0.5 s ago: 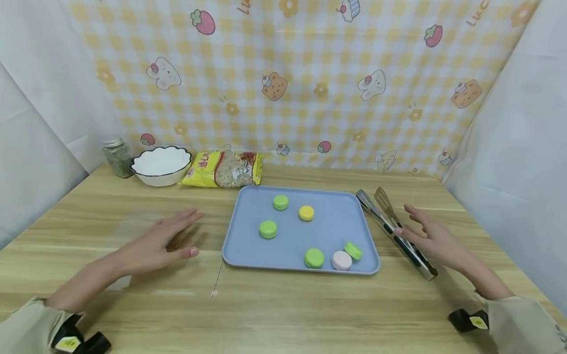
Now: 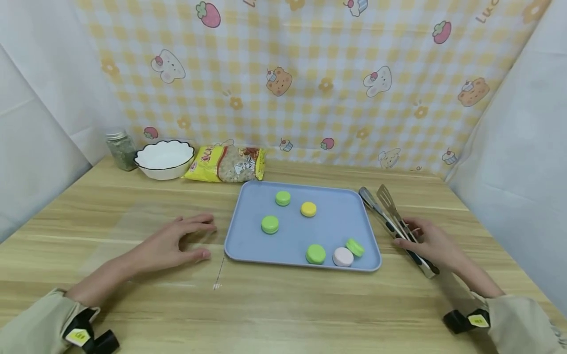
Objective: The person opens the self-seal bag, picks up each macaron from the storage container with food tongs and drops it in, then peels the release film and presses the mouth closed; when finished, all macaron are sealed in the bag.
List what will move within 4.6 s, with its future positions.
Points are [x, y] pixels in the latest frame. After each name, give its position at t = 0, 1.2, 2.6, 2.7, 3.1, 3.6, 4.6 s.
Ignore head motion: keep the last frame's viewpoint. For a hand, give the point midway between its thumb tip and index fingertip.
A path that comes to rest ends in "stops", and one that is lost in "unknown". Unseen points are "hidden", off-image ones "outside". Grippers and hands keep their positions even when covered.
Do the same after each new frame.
metal food tongs: [399, 227] [398, 227] [366, 212] [360, 213] [349, 217] [348, 215] [324, 208]
yellow macaron: [308, 208] [308, 208] [308, 208] [308, 208] [308, 208] [309, 206] [282, 197]
left hand: [208, 241] [206, 247] [196, 232] [195, 231] [194, 230] [194, 229] [190, 223]
right hand: [397, 231] [396, 236] [382, 222] [377, 223] [365, 225] [365, 224] [342, 218]

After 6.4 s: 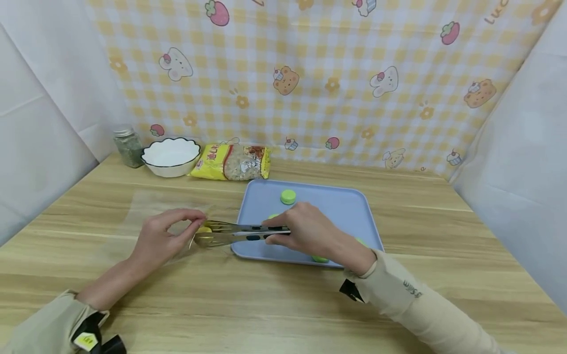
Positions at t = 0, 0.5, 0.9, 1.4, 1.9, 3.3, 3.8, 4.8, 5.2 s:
metal food tongs: [242, 232] [234, 231] [228, 228] [219, 223] [217, 224] [320, 209] [322, 216] [319, 220] [318, 216]
yellow macaron: [204, 233] [197, 230] [193, 229] [178, 229] [174, 231] [187, 231] stops
right hand: [259, 237] [250, 235] [247, 233] [238, 229] [234, 229] [336, 215] [338, 220] stops

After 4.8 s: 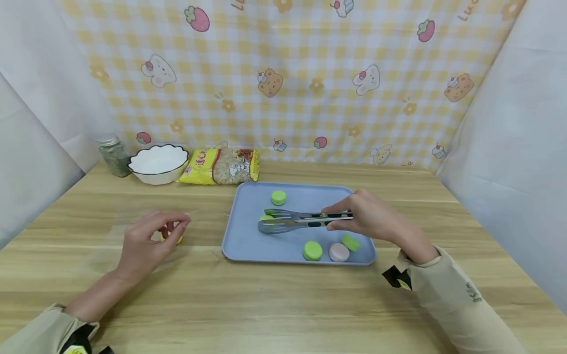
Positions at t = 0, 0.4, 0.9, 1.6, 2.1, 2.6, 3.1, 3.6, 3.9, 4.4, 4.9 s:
metal food tongs: [307, 218] [305, 215] [289, 214] [238, 224] [237, 226] [222, 239] [206, 242] [203, 244] [211, 238] [258, 217] [290, 192]
green macaron: [267, 221] [263, 217] [244, 215] [195, 228] [197, 231] [184, 245] [173, 252] [172, 254] stops
right hand: [322, 223] [322, 220] [306, 218] [258, 227] [255, 230] [240, 241] [223, 244] [221, 248] [229, 242] [277, 219] [304, 195]

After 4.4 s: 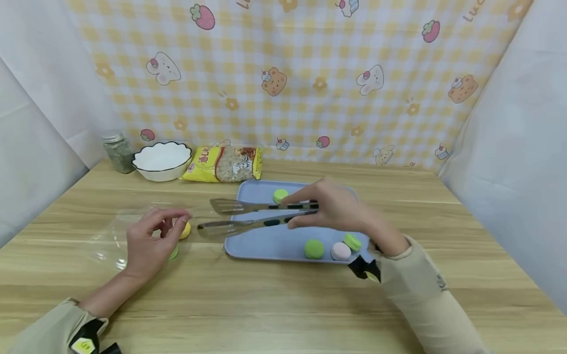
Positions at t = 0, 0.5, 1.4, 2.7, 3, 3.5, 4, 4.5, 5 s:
metal food tongs: [261, 214] [293, 190] [294, 196] [294, 193] [294, 193] [291, 189] [296, 186] [306, 191] [328, 204]
right hand: [280, 217] [307, 194] [306, 199] [305, 196] [304, 198] [304, 194] [310, 191] [321, 194] [343, 208]

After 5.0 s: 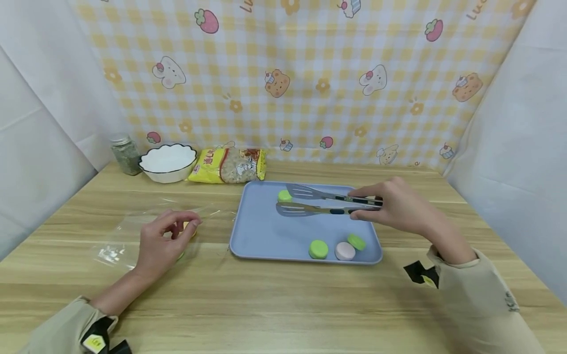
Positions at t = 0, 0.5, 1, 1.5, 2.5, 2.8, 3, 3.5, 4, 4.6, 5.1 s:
metal food tongs: [331, 204] [338, 205] [321, 203] [315, 201] [253, 232] [241, 235] [238, 234] [235, 238] [254, 227] [282, 220] [295, 220]
green macaron: [284, 197] [284, 197] [284, 197] [282, 194] [213, 238] [200, 246] stops
right hand: [347, 208] [352, 209] [333, 209] [327, 208] [270, 235] [260, 237] [255, 236] [252, 242] [272, 230] [301, 220] [312, 220]

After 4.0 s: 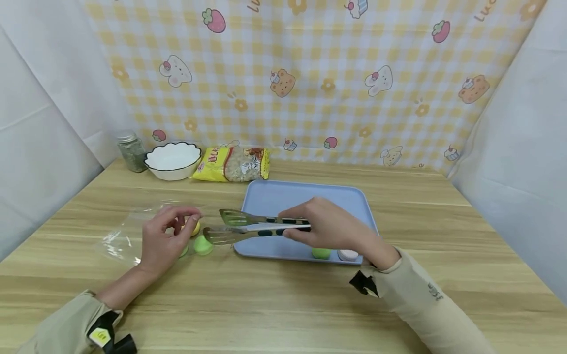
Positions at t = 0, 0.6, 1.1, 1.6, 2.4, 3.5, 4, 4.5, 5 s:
metal food tongs: [259, 226] [287, 219] [299, 220] [299, 227] [298, 228] [331, 228] stops
right hand: [276, 229] [305, 220] [316, 220] [315, 225] [313, 227] [345, 229] stops

